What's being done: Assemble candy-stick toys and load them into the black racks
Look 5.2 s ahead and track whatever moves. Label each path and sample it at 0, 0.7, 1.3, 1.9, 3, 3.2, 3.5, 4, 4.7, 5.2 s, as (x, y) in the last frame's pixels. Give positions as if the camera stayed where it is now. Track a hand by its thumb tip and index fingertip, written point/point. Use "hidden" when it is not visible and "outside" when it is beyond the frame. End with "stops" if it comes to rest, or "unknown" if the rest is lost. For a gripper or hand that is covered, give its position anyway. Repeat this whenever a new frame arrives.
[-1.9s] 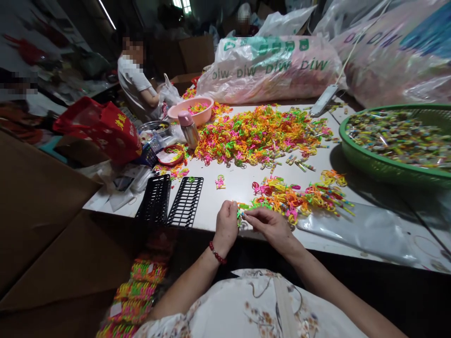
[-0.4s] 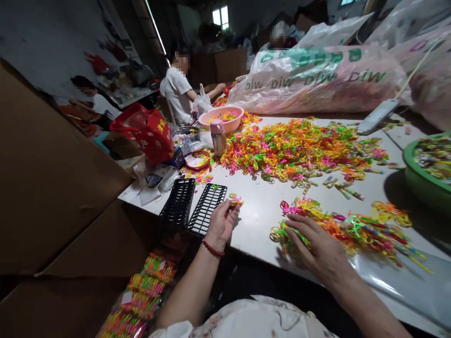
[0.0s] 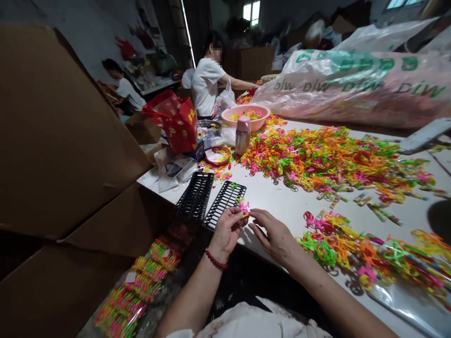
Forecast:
pink toy bicycle: (244, 207) (228, 173) hidden hidden hidden hidden hidden hidden hidden hidden
yellow toy bicycle: hidden hidden hidden (282, 177) (290, 231) (289, 233) (292, 232) (304, 240) (308, 243) (318, 244)
wrapped candy sticks: hidden hidden (382, 208) (367, 203) (295, 247) (321, 246) (327, 249) (334, 253) (337, 265) (355, 267)
left hand: (243, 213)/(240, 212) (230, 171)/(227, 176) (292, 180)/(284, 178) (283, 179)/(282, 182) (288, 217)/(292, 221) (292, 221)/(288, 227) (296, 222)/(289, 230) (298, 226)/(293, 222) (304, 228)/(304, 227) (308, 213)/(310, 217)
right hand: (253, 225)/(244, 215) (281, 244)/(273, 242) (386, 212)/(395, 216) (375, 210)/(369, 209) (299, 251)/(289, 245) (311, 239)/(302, 241) (320, 239)/(314, 241) (320, 241)/(312, 242) (318, 252)/(312, 249) (343, 254)/(335, 249)

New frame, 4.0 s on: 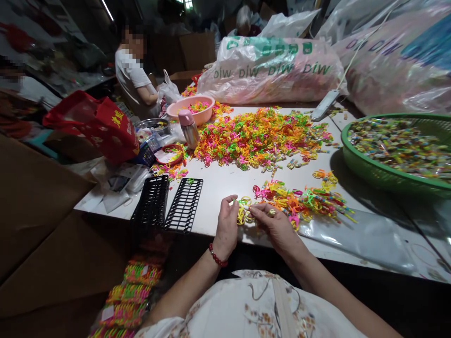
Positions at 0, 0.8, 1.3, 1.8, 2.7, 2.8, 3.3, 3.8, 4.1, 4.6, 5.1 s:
yellow toy bicycle: (244, 211) (247, 213) (255, 210) hidden hidden hidden hidden hidden hidden hidden hidden
wrapped candy sticks: (264, 214) (267, 222) (278, 219) (311, 220) (249, 200) (253, 197) (247, 203) (205, 159) (229, 178) (248, 208) (252, 212)
pink toy bicycle with yellow wheel: hidden hidden hidden hidden (230, 192) (230, 194) (231, 191) (233, 202) (220, 194) (239, 205) (246, 209)
left hand: (238, 201)/(237, 199) (242, 202)/(244, 200) (246, 188)/(251, 191) unknown
right hand: (252, 208)/(251, 211) (253, 218)/(251, 217) (270, 213)/(267, 210) (302, 208)/(296, 201) (240, 196)/(239, 200) (241, 193)/(240, 200) (246, 202)/(246, 205) (201, 162)/(201, 158) (221, 182)/(224, 179) (246, 208)/(242, 206) (252, 212)/(250, 220)

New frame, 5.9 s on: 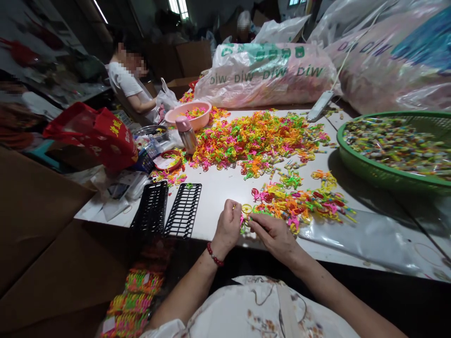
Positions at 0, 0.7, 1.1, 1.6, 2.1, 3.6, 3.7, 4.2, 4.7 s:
yellow toy bicycle with red wheel: hidden hidden hidden hidden hidden (223, 198) (227, 201) (234, 208) (238, 213)
wrapped candy stick: hidden hidden hidden hidden hidden (257, 171) (252, 180) (241, 213) (245, 213)
left hand: (240, 205)/(241, 212) (251, 181)/(250, 182) (244, 179)/(244, 178) (198, 165)/(195, 165) (245, 175)/(241, 174) (226, 200)/(222, 197) (229, 203)/(226, 198) (239, 205)/(233, 201) (231, 201)/(233, 207)
right hand: (250, 222)/(247, 227) (279, 181)/(279, 183) (275, 176)/(274, 168) (276, 170)/(275, 167) (275, 172)/(275, 168) (260, 178)/(257, 176) (255, 185)/(253, 186) (240, 215)/(233, 214) (246, 214)/(243, 214)

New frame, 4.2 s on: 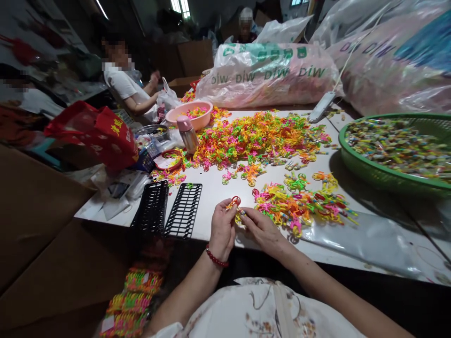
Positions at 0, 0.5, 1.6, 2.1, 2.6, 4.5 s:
pink toy bicycle with green wheel: (229, 176) (229, 176) (229, 176) (231, 172) (227, 191) (237, 211)
wrapped candy stick: hidden hidden hidden hidden (252, 183) (241, 219)
left hand: (239, 205)/(233, 201) (232, 201)/(234, 208) (238, 196)/(240, 206) (233, 174)/(230, 175) (228, 182)/(224, 189) (232, 204)/(231, 205)
right hand: (240, 216)/(233, 215) (246, 215)/(244, 214) (250, 212)/(251, 216) (265, 179)/(264, 177) (255, 186)/(251, 186) (241, 222)/(251, 236)

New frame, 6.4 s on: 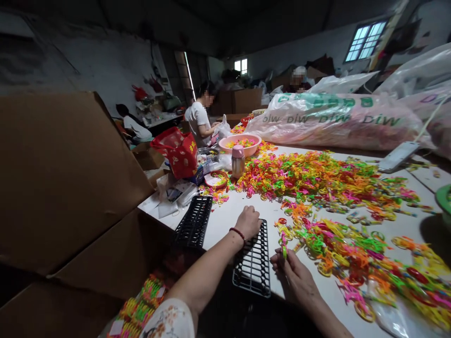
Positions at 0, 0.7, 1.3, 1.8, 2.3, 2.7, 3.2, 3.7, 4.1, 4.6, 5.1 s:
black slotted rack: (253, 256) (255, 253) (256, 255) (260, 240) (255, 234) (255, 234) (257, 234) (257, 233) (257, 233) (256, 233) (259, 236)
pink toy bicycle with green wheel: hidden (283, 246) (290, 247) (289, 247) (241, 240) (236, 243) (236, 244) (236, 246) (235, 246) (234, 244) (235, 238)
left hand: (261, 220)/(259, 221) (254, 225)/(259, 225) (248, 239)/(240, 228) (256, 263)/(252, 233) (243, 262)/(224, 239) (244, 262)/(224, 237) (227, 245)/(221, 226) (228, 240)/(233, 234) (226, 241)/(229, 236) (226, 238)/(230, 232) (222, 239)/(216, 224)

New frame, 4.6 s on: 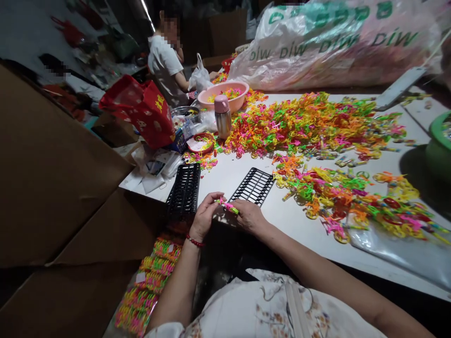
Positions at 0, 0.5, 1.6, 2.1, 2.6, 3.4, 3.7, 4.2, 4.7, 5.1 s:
black slotted rack: (249, 192) (252, 195) (251, 191) (251, 191) (253, 189) (250, 190) (250, 191) (253, 187) (257, 184) (257, 184)
pink toy bicycle with green wheel: (228, 206) (228, 201) (228, 201) (228, 201) (233, 202) (236, 204) (236, 204) (241, 198) (234, 197) hidden
pink toy bicycle with candy stick: hidden hidden (278, 187) (259, 197) (238, 188) (252, 215) (252, 217) (255, 207) (239, 189) (239, 196)
left hand: (219, 202)/(223, 195) (214, 205)/(206, 191) (288, 209)/(288, 208) (273, 222)/(273, 230) (231, 201)/(228, 181) (230, 206)/(232, 187) (231, 205)/(233, 186) (234, 196)/(238, 179) (235, 196)/(232, 180) (240, 197)/(240, 180)
right hand: (230, 212)/(228, 212) (252, 211)/(249, 206) (293, 183)/(287, 185) (260, 205)/(261, 208) (233, 195)/(235, 194) (246, 219)/(244, 218) (249, 221)/(242, 216) (249, 217)/(247, 214) (236, 192)/(237, 198) (237, 202)/(233, 200)

